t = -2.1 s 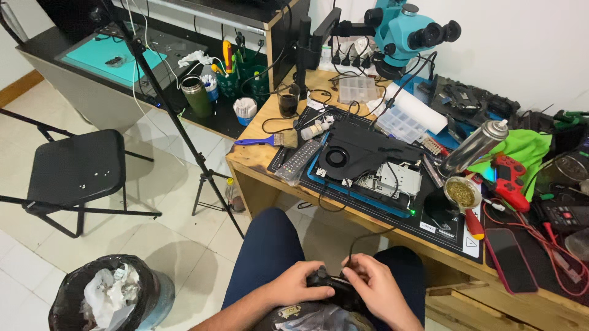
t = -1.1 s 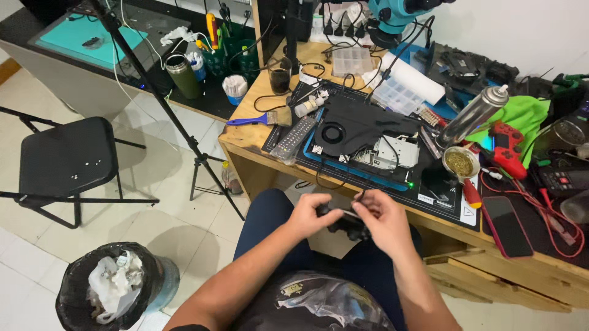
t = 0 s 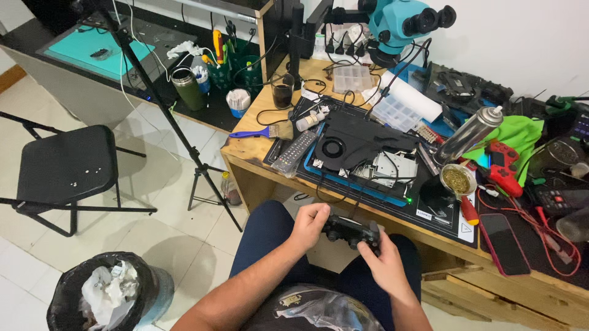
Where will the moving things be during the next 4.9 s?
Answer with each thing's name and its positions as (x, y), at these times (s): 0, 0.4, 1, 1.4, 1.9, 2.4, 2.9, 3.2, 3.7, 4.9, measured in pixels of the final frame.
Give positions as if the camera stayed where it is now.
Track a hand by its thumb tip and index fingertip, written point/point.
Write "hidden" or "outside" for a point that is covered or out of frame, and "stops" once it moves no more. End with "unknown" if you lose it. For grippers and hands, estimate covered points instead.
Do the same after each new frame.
black game controller: (351, 231) (354, 230) (352, 230) (350, 232) (354, 232) (369, 197) (369, 181) stops
black USB cable: (357, 202) (359, 202) (358, 202) (356, 204) (359, 205) (375, 166) (384, 150) stops
left hand: (329, 211)/(317, 226) (332, 211)/(321, 226) (332, 211)/(321, 227) (330, 214)/(318, 229) (335, 214)/(326, 231) (351, 181)/(347, 198) (349, 159)/(348, 177) (348, 162)/(350, 175) (348, 162)/(349, 177) (359, 184)/(354, 176)
right hand: (361, 247)/(364, 232) (366, 244)/(366, 233) (365, 243)/(364, 233) (363, 245)/(363, 231) (366, 243)/(366, 233) (381, 204)/(380, 198) (383, 187)/(380, 190) (385, 191)/(380, 190) (385, 189)/(382, 186) (385, 187)/(381, 191)

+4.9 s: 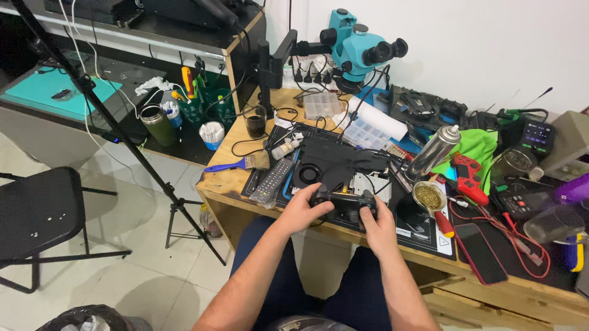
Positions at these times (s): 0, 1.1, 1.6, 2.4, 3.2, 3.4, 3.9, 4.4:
black game controller: (343, 204) (344, 206) (342, 208) (346, 218) (350, 218) (352, 219) (353, 212) (352, 168)
black USB cable: (359, 173) (359, 174) (359, 176) (373, 179) (361, 181) (364, 182) (362, 178) (366, 127)
left hand: (338, 209)/(332, 201) (329, 214)/(330, 200) (337, 215)/(331, 207) (343, 223)/(337, 217) (344, 235)/(336, 215) (347, 234)/(338, 216) (343, 218)/(338, 211) (339, 162)/(330, 157)
right hand: (363, 209)/(360, 213) (377, 211)/(371, 201) (371, 208)/(363, 198) (357, 206)/(356, 203) (360, 231)/(362, 210) (350, 241)/(364, 214) (348, 234)/(377, 205) (357, 191)/(380, 161)

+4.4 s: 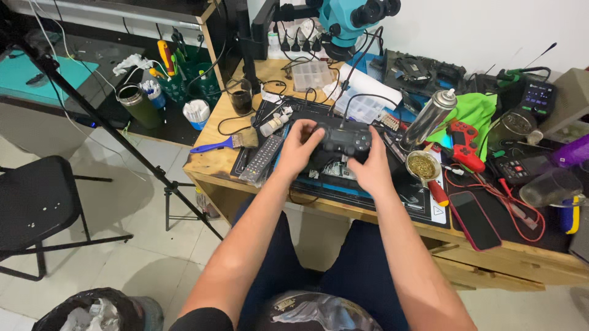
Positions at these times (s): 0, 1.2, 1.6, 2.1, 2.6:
black game controller: (341, 141) (331, 126) (331, 119) stops
left hand: (328, 136)/(319, 131) (312, 138)/(301, 132) (316, 123)/(306, 118) (258, 162)/(300, 141) (356, 196)/(341, 157)
right hand: (348, 164)/(371, 132) (342, 162)/(358, 153) (346, 144)/(361, 138) (467, 183)/(410, 140) (361, 199)/(378, 157)

